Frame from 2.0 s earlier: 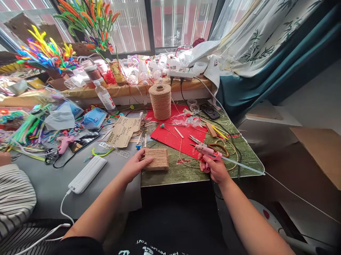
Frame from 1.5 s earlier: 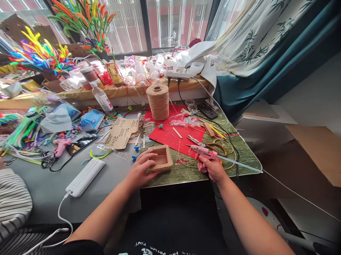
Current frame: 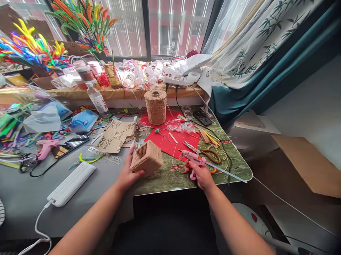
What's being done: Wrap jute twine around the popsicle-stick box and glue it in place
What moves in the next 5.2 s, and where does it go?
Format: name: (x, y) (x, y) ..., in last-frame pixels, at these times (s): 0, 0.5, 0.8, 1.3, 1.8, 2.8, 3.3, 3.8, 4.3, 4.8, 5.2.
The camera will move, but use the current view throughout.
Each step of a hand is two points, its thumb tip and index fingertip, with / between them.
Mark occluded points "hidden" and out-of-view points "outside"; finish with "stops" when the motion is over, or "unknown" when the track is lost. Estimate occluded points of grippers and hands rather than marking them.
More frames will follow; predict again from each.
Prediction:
twine-wrapped popsicle-stick box: (147, 158) (148, 155) (160, 169) (163, 168) (163, 169) (154, 162) (157, 162) (155, 163) (154, 166) (142, 172) (137, 184)
left hand: (144, 171)/(136, 148) (133, 156)/(153, 153) (147, 164)/(168, 168) (151, 163)/(171, 167) (150, 165)/(169, 167) (149, 166)/(140, 146) (154, 159)/(151, 155) (158, 152)/(157, 151) (149, 162)/(154, 155) (145, 148)/(157, 149) (146, 157)/(151, 164)
right hand: (190, 162)/(188, 162) (190, 162)/(189, 161) (189, 163)/(190, 158) (180, 164)/(180, 158) (181, 165)/(181, 156) (190, 161)/(189, 161) stops

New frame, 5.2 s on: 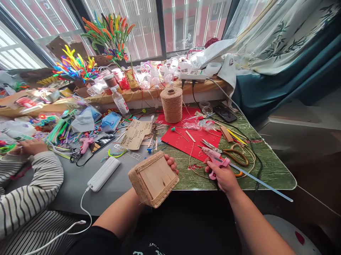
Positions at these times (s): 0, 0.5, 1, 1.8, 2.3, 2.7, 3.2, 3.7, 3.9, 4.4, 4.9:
twine-wrapped popsicle-stick box: (154, 179) (158, 174) (166, 164) (175, 166) (174, 165) (173, 164) (174, 164) (171, 170) (170, 168) (179, 171) (174, 168)
pink hot glue gun with long glue stick: (216, 160) (215, 159) (216, 158) (215, 158) (204, 151) (196, 145) stops
left hand: (161, 155)/(167, 161) (163, 153)/(168, 157) (163, 156)/(164, 149) (174, 181)/(164, 152) (171, 179)/(165, 151) (170, 178)/(165, 152) (171, 181)/(164, 150) (168, 181)/(166, 154) (166, 174)/(162, 152) (172, 175)/(172, 153) unknown

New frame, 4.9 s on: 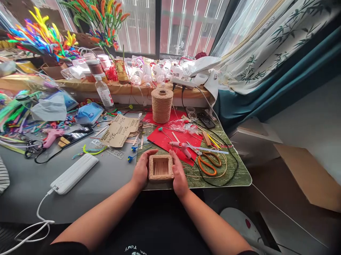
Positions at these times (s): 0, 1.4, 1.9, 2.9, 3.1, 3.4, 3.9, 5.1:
twine-wrapped popsicle-stick box: (161, 167) (165, 168) (166, 167) (162, 169) (163, 173) (162, 170) (158, 158) (155, 152)
right hand: (172, 166)/(172, 152) (182, 163)/(176, 154) (183, 166)/(178, 158) unknown

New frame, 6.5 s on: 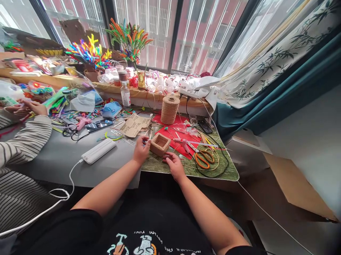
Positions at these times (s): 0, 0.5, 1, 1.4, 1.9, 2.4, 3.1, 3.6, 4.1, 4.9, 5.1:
printed cardboard piece: (135, 125) (135, 125) (135, 125) (135, 127) (144, 97) (148, 109) stops
left hand: (150, 143)/(148, 140) (159, 152)/(152, 138) (138, 130)/(137, 127) (128, 125)/(126, 125) (133, 103)/(132, 102) (139, 106)/(137, 104) (153, 150)/(159, 128) (153, 145)/(155, 123) (151, 146)/(157, 129) (151, 147)/(156, 127) (152, 144)/(158, 128)
right hand: (166, 160)/(166, 156) (165, 161)/(168, 159) (165, 159)/(167, 160) (167, 158)/(168, 159) (167, 158)/(167, 159) (167, 158)/(167, 158) (164, 150)/(171, 141) (152, 144)/(160, 127) (154, 146)/(169, 135) stops

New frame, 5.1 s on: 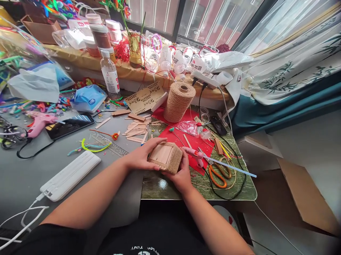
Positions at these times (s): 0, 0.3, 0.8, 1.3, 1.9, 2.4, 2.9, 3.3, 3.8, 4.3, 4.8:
twine-wrapped popsicle-stick box: (166, 157) (166, 159) (167, 159) (167, 161) (166, 163) (167, 164) (165, 163) (169, 161) (170, 168) (171, 167) (174, 167)
left hand: (160, 170)/(167, 140) (164, 162)/(169, 142) (166, 160)/(170, 144) (163, 148)/(168, 145) (164, 162)/(168, 147) (161, 154)/(170, 146) (148, 133)/(148, 144) (160, 169)/(168, 141) (163, 184)/(175, 150) (172, 164)/(178, 150) (169, 173)/(175, 145)
right hand: (163, 173)/(181, 148) (162, 174)/(180, 149) (164, 174)/(181, 149) (171, 175)/(183, 149) (165, 179)/(181, 151) (169, 181)/(183, 153) (170, 182)/(183, 153) (168, 177)/(190, 153) (171, 181)/(173, 160) (180, 173)/(182, 157) (189, 178)/(194, 163)

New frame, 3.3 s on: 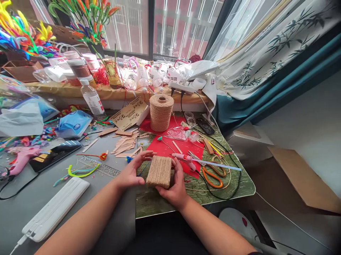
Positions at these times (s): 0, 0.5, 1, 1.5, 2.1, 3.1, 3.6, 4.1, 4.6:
twine-wrapped popsicle-stick box: (159, 171) (161, 179) (162, 177) (167, 177) (163, 173) (165, 178) stops
left hand: (143, 182)/(152, 152) (153, 197)/(160, 159) (159, 174)/(164, 159) (155, 184)/(159, 155) (154, 189)/(158, 158) (149, 178)/(141, 177) (136, 155)/(135, 157) (144, 163)/(141, 162) (142, 149)/(140, 150)
right hand: (156, 189)/(175, 159) (159, 192)/(157, 171) (168, 182)/(167, 165) (178, 186)/(180, 169) (170, 184)/(177, 165) (169, 192)/(180, 168) (169, 191)/(179, 167) (169, 192)/(178, 167) (171, 194)/(179, 168)

